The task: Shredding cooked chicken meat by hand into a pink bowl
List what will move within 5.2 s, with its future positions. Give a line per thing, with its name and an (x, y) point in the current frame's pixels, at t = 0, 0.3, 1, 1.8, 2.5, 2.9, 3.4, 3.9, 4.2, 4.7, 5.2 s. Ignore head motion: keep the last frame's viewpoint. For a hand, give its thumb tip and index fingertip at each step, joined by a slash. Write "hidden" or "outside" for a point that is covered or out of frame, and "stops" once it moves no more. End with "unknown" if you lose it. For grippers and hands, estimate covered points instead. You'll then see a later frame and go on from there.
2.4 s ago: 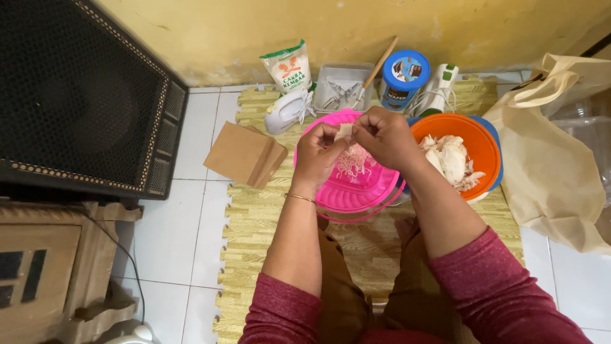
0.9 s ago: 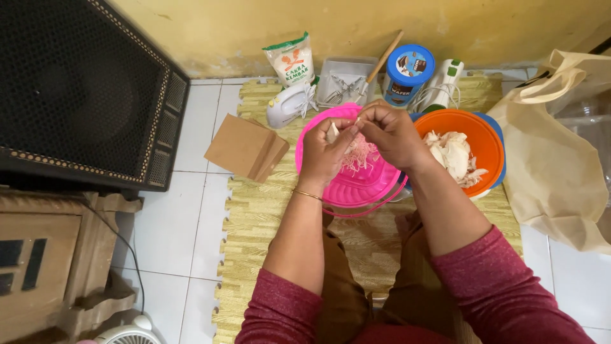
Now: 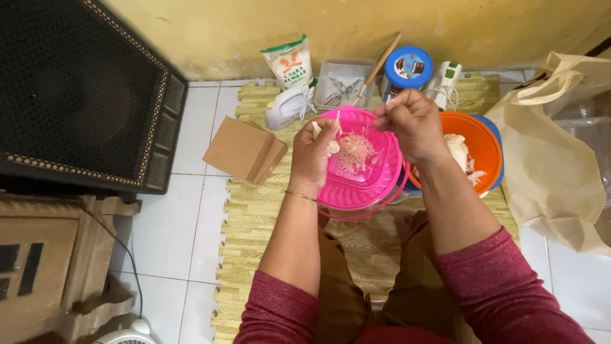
piece of cooked white chicken meat: (326, 135) (336, 136) (330, 135) (337, 137) (349, 124) (337, 118) (349, 132) (344, 127) (344, 127) (331, 128) (334, 133)
left hand: (338, 123)/(337, 125) (348, 129)/(347, 129) (344, 123)/(344, 129) (345, 129)/(347, 111) (353, 132)/(337, 107) (335, 121)/(331, 107) (350, 126)/(352, 123) (352, 132)/(349, 121) (356, 134)/(352, 122) (350, 129)/(346, 121) (355, 134)/(355, 135)
right hand: (388, 106)/(390, 107) (357, 136)/(353, 127) (375, 114)/(375, 114) (364, 125)/(362, 116) (360, 134)/(357, 124) (366, 126)/(366, 119) (361, 138)/(359, 125) (359, 130)/(364, 115) (357, 126)/(360, 123) (365, 127)/(364, 129) (361, 137)/(361, 133)

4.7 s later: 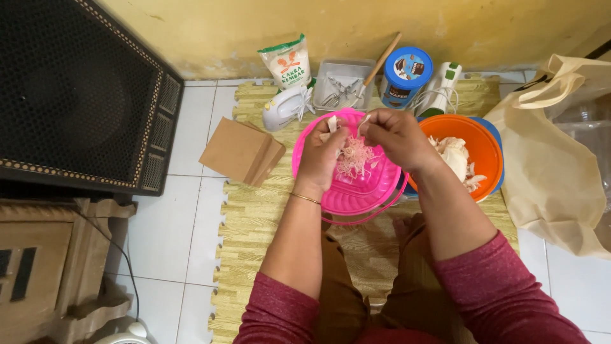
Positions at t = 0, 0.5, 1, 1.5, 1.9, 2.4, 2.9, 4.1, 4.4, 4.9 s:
left hand: (351, 130)/(346, 123) (356, 135)/(355, 136) (352, 135)/(351, 132) (348, 134)/(349, 137) (347, 130)/(348, 134) (356, 134)/(351, 136) (346, 128)/(347, 131) (348, 127)/(347, 131) (351, 129)/(351, 135) (352, 132)/(353, 134)
right hand: (365, 128)/(364, 130) (361, 138)/(361, 134) (360, 136)/(358, 134) (357, 138)/(355, 136) (375, 120)/(371, 122) (359, 135)/(357, 132) (383, 118)/(378, 121) (365, 133)/(359, 132) (357, 137)/(353, 131) (360, 127)/(355, 130)

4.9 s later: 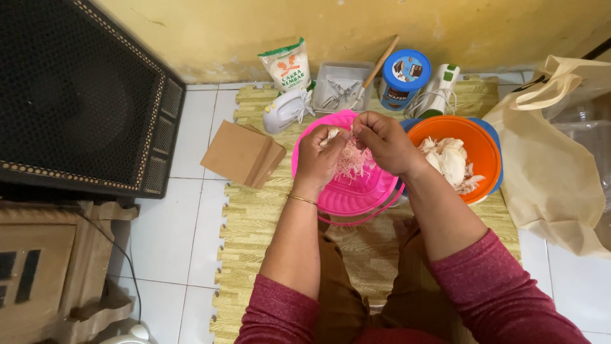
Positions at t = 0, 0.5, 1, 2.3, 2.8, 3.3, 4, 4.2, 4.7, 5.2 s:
piece of cooked white chicken meat: (332, 136) (313, 131) (332, 136) (324, 130) (339, 132) (344, 130) (345, 132) (332, 135) (339, 132) (337, 135)
left hand: (350, 134)/(351, 136) (326, 123)/(326, 129) (349, 137)/(351, 137) (334, 133)/(326, 122) (349, 134)/(341, 129) (351, 136)/(347, 129) (348, 134)/(345, 122) (337, 130)/(337, 120) (348, 133)/(343, 127) (349, 135)/(346, 133)
right hand: (357, 129)/(353, 132) (389, 105)/(387, 107) (358, 143)/(355, 125) (354, 144)/(347, 130) (345, 149)/(344, 137) (350, 140)/(351, 138) (356, 139)/(354, 137) (366, 135)/(362, 134) (356, 135)/(354, 127) (354, 138)/(351, 133)

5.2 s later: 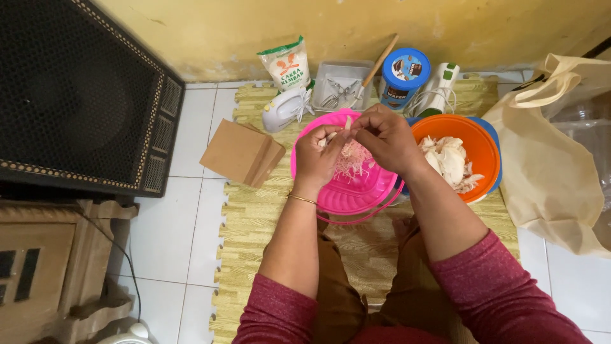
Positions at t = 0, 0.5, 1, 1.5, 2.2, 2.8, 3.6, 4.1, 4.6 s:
left hand: (349, 134)/(346, 132) (341, 130)/(343, 131) (347, 132)/(345, 131) (352, 137)/(349, 137) (340, 129)/(342, 131) (350, 130)/(349, 129) (350, 134)/(351, 137) (335, 131)/(339, 133) (350, 136)/(347, 131)
right hand: (354, 137)/(351, 132) (364, 127)/(362, 127) (360, 137)/(355, 130) (357, 134)/(355, 133) (376, 119)/(378, 119) (356, 129)/(352, 129) (359, 128)/(355, 130) (375, 114)/(375, 111) (358, 128)/(358, 122)

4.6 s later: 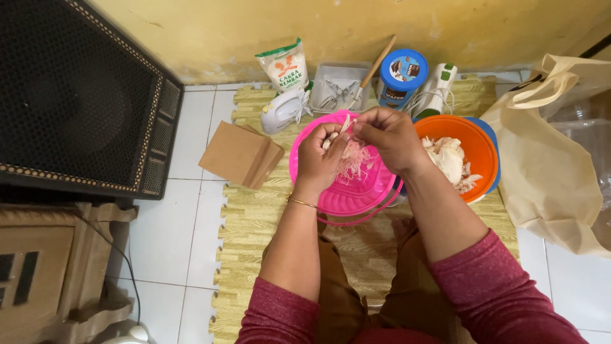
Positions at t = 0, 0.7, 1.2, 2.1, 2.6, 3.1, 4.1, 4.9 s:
piece of cooked white chicken meat: (337, 133) (339, 131) (337, 131) (333, 140) (334, 137) (327, 141) (330, 136) (332, 139)
left hand: (348, 135)/(346, 131) (349, 132)/(347, 128) (344, 128)/(345, 127) (355, 135)/(351, 129) (351, 136)/(352, 135) (344, 133)/(344, 128) (336, 134)/(339, 136) (346, 135)/(349, 128)
right hand: (357, 128)/(357, 121) (357, 133)/(351, 129) (364, 126)/(359, 126) (360, 130)/(358, 132) (357, 132)/(353, 134) (362, 130)/(359, 132) (361, 126)/(359, 131) (355, 128)/(360, 123)

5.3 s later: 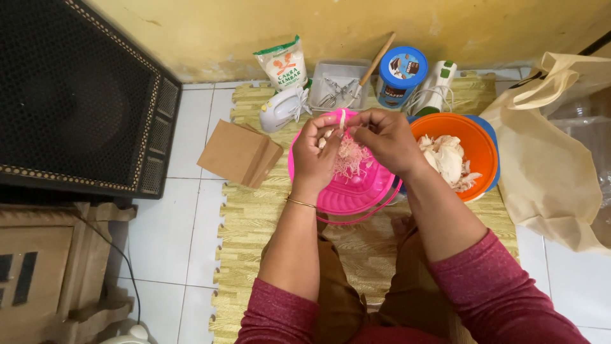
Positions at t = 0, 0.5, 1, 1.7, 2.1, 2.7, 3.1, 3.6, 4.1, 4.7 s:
piece of cooked white chicken meat: (333, 131) (336, 135) (337, 132) (338, 132) (336, 136) (334, 133) (336, 136) (317, 127) (324, 125) (325, 131)
left hand: (342, 131)/(337, 118) (352, 135)/(347, 128) (345, 130)/(345, 129) (346, 130)/(345, 127) (349, 134)/(347, 132) (345, 130)/(345, 129) (350, 133)/(350, 133) (318, 123)/(322, 127) (322, 124)/(324, 126) (332, 132)/(332, 133)
right hand: (357, 133)/(354, 127) (356, 134)/(352, 132) (358, 130)/(354, 129) (358, 132)/(352, 128) (355, 132)/(354, 130) (360, 131)/(355, 130) (356, 131)/(353, 131) (389, 113)/(386, 114) (358, 142)/(361, 137) (352, 147)/(345, 129)

